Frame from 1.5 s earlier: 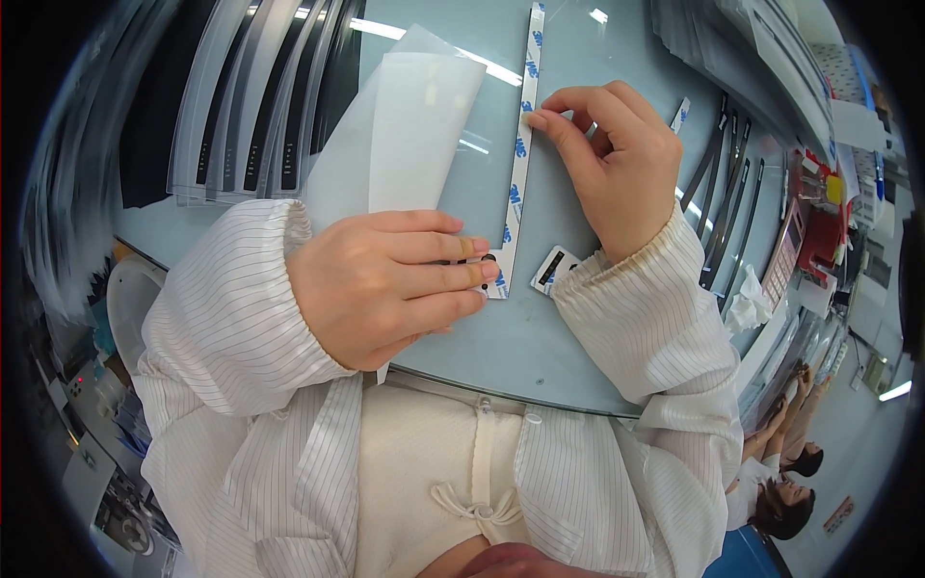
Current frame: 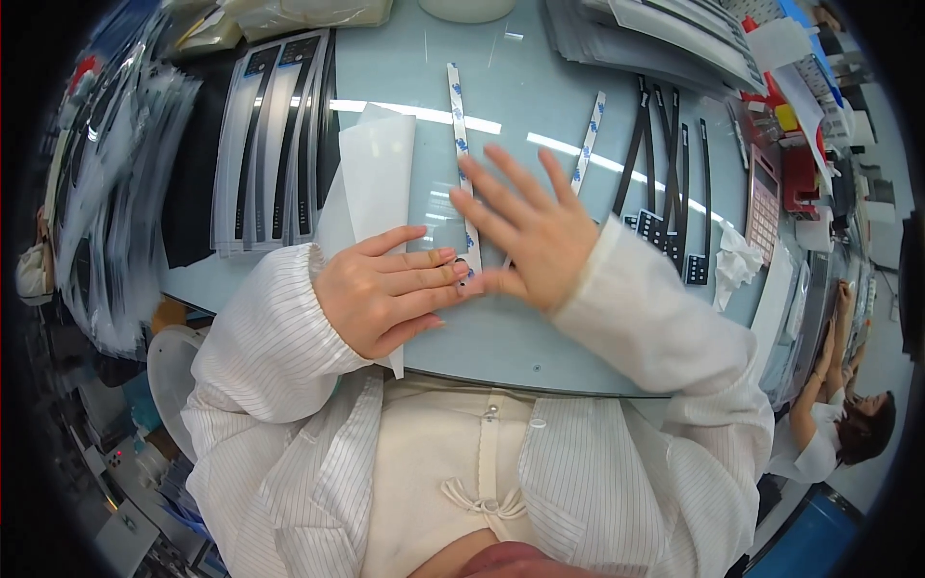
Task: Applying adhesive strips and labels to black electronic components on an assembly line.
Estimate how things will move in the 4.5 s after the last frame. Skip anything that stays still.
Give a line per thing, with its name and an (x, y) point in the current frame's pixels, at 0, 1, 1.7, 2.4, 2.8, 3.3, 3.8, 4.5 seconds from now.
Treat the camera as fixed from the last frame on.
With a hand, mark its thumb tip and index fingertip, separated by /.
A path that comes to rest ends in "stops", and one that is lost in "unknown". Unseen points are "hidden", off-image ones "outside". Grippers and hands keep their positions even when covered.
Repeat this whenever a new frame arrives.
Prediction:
translucent white release sheets: (369, 188) (520, 213) (690, 483) hidden hidden hidden hidden hidden
L-shaped panel with white 3M backing: (465, 185) (472, 156) stops
L-shaped panel with white 3M backing: (581, 171) (581, 171) (581, 171) (581, 171) (581, 171) (565, 186) (560, 186) (570, 206)
left hand: (435, 316)/(457, 291) (592, 399)/(589, 372) (553, 251)/(574, 253) (500, 277)/(565, 243) (486, 291)/(536, 246) (466, 235)/(508, 210) (446, 242)/(488, 212) (483, 277)/(506, 233)
right hand: (469, 278)/(461, 188) (568, 368)/(571, 329) (650, 493)/(655, 500) (772, 345)/(792, 337) (557, 332)/(556, 297) (430, 362)/(444, 349) (444, 355)/(456, 345) (552, 311)/(563, 275)

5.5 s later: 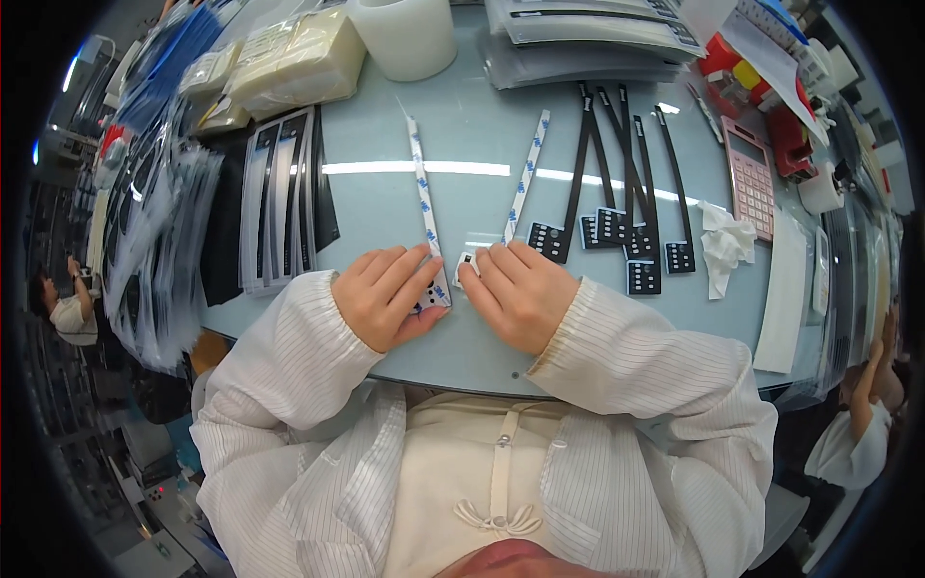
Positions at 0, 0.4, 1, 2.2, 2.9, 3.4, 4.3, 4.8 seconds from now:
L-shaped panel with white 3M backing: (429, 220) (431, 221) (431, 221) (398, 181) (392, 173) (390, 175) hidden hidden
L-shaped panel with white 3M backing: (517, 202) (492, 204) (436, 222) (398, 176) (393, 170) (392, 180) stops
black L-shaped panel: (575, 188) (575, 188) (575, 188) (575, 188) (575, 188) (579, 172) (536, 194) (526, 190)
left hand: (434, 305)/(433, 259) (408, 314)/(407, 254) (416, 324)/(411, 246) (380, 252)/(385, 214) (379, 257)/(389, 226) (472, 271)/(485, 240) (473, 259)/(509, 210) (467, 249)/(500, 209)
right hand: (491, 294)/(475, 264) (485, 296)/(472, 273) (468, 322)/(454, 284) (431, 266)/(418, 240) (485, 296)/(468, 256) (542, 266)/(539, 235) (536, 292)/(514, 264) (547, 283)/(521, 261)

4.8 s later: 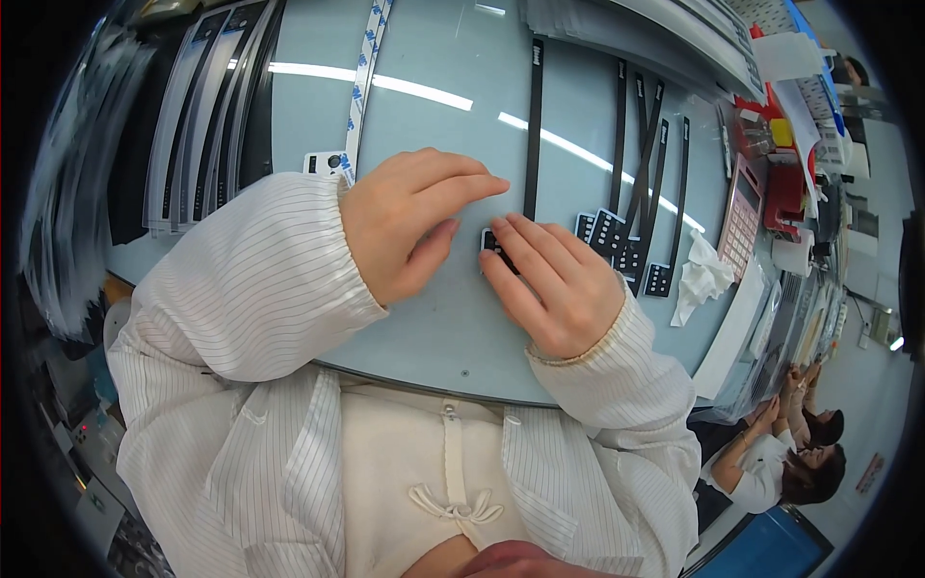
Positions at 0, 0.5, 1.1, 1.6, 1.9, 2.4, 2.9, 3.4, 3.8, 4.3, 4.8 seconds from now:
black L-shaped panel: (532, 166) (489, 183) (435, 197) (493, 305) (490, 277) (456, 288) (449, 300) (450, 302) (448, 302) (508, 286) (507, 291)
left hand: (438, 219)/(497, 183) (430, 254)/(464, 222) (435, 141)/(457, 192) (493, 317)/(458, 344) (500, 284)/(465, 310) (494, 295)/(487, 307) (484, 308)/(484, 316) stops
right hand: (522, 277)/(503, 249) (635, 248)/(659, 204) (526, 290)/(535, 278) (544, 266)/(535, 238) (574, 242)/(566, 205) (542, 283)/(528, 261) (543, 284)/(516, 267) (537, 295)/(512, 272) (542, 286)/(514, 271) (532, 284)/(509, 276) (524, 292)/(513, 270)

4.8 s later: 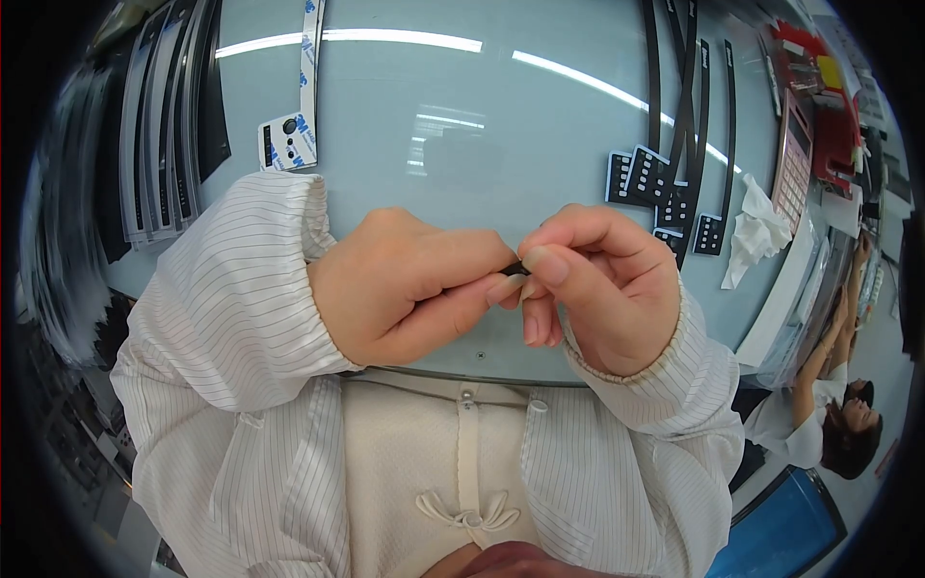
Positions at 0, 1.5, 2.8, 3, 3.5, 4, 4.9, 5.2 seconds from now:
black L-shaped panel: (513, 269) (519, 269) (521, 266) (520, 274) (518, 269) (428, 326) (434, 337) (575, 267)
left hand: (488, 290)/(492, 295) (485, 296)/(494, 298) (484, 289)/(490, 297) (486, 293)/(492, 297) (479, 289)/(491, 296) (504, 263)/(497, 315) (507, 273)/(502, 320) (417, 146)/(481, 153)
right hand: (541, 264)/(526, 233) (558, 264)/(520, 246) (529, 283)/(518, 253) (545, 285)/(524, 251) (545, 287)/(518, 243) (530, 266)/(510, 225) (541, 252)/(521, 230) (813, 217)/(783, 186)

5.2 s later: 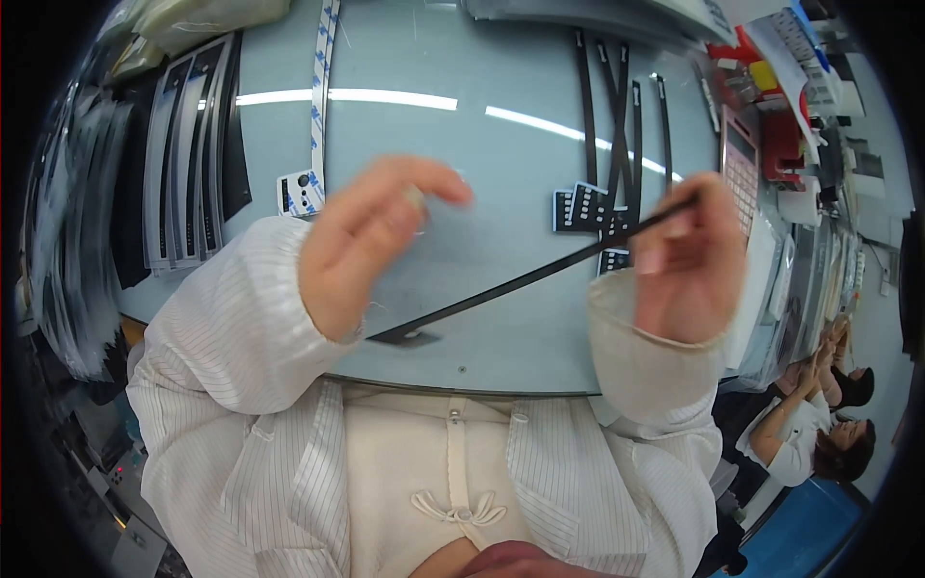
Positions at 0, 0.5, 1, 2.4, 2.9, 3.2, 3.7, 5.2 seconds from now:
black L-shaped panel: (528, 279) (449, 247) (620, 399) (474, 174) (476, 175) (457, 66) stops
stack of white adhesive sheets: (757, 296) (757, 296) (757, 296) (754, 276) (769, 280) (809, 301) (753, 277) (762, 307)
left hand: (406, 192)/(451, 198) (395, 187)/(417, 139) (449, 358)/(457, 353) (436, 173)/(454, 84) (434, 174)/(455, 95) (428, 171)/(449, 108) (433, 176)/(456, 121) (437, 198)/(459, 160)
right hand: (725, 206)/(692, 188) (503, 379)/(490, 367) (685, 280)/(655, 246) (731, 305)/(749, 306) (762, 316)/(771, 306) (825, 338)/(828, 320) (730, 303)/(754, 291) (595, 186)/(677, 102)

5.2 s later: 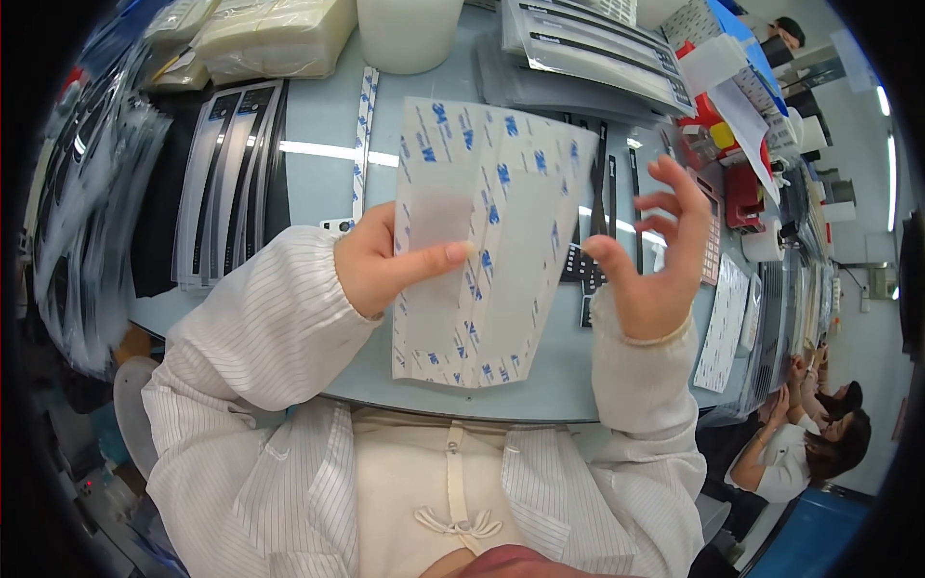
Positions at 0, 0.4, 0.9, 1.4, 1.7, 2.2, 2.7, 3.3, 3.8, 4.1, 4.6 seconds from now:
3M-printed adhesive sheet: (484, 243) (517, 295) (515, 342) (493, 332) (499, 283) (473, 282) (473, 282) (473, 282) (489, 241) (487, 233) (478, 228)
thin white adhesive strip: hidden hidden hidden hidden hidden hidden hidden (489, 290) (498, 311) (518, 320) (529, 259)
left hand: (464, 248)/(474, 221) (486, 290)/(494, 242) (466, 283)/(503, 245) (452, 273)/(483, 255) (443, 292)/(478, 289) (446, 300)/(480, 296) (450, 275)/(490, 265) (464, 241)/(446, 144) (478, 250)/(469, 267) (475, 274)/(475, 258) (463, 270)/(466, 251)
right hand: (578, 239)/(637, 174) (561, 237)/(560, 205) (535, 274)/(492, 247) (519, 265)/(487, 238) (525, 197)/(523, 178) (535, 173)/(558, 145) (455, 321)/(460, 292) (481, 308)/(483, 293) (525, 286)/(530, 269) (529, 294)/(532, 277) (513, 310)/(543, 252)

